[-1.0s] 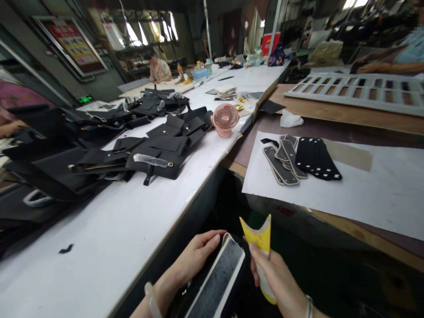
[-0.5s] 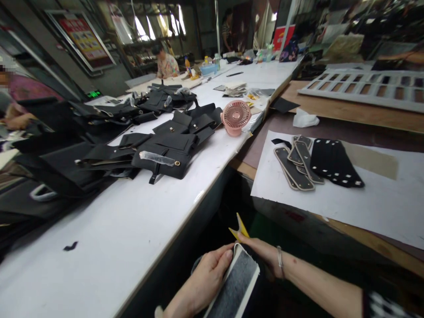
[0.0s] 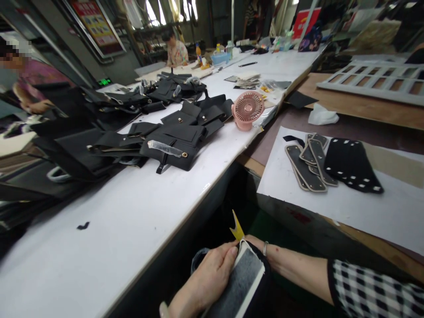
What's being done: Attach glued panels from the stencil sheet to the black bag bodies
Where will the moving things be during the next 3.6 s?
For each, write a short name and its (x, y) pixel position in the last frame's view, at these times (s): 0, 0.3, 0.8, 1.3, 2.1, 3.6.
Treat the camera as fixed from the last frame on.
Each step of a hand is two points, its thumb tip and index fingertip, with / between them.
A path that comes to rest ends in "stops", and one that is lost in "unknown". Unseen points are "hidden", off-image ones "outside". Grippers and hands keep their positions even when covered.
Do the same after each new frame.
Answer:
yellow forked scraper tool: (257, 219) (264, 215) (251, 226) (250, 228) (253, 231) hidden
black bag body with handle: (240, 284) (233, 288) (236, 281) (238, 279) (239, 281) (222, 311)
left hand: (239, 244)/(249, 244) (237, 246)/(238, 238) (233, 247)/(215, 216) (234, 245)/(239, 253) (233, 246)/(239, 249) (238, 248)/(242, 238)

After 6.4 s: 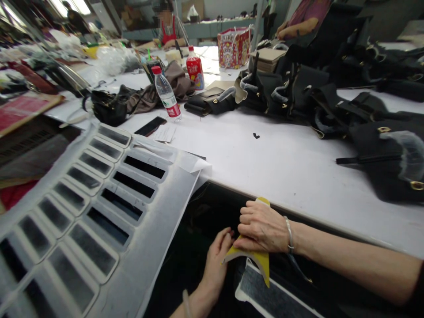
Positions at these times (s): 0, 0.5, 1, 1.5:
yellow forked scraper tool: (256, 247) (259, 249) (262, 255) (268, 278)
black bag body with handle: (275, 294) (278, 300) (281, 301) outside
left hand: (224, 233)/(228, 227) (245, 268)/(241, 242) (243, 268)/(245, 246) (244, 261)/(256, 259)
right hand: (232, 244)/(248, 236) (233, 248)/(249, 238) (237, 251)/(252, 241) (245, 260)/(262, 260)

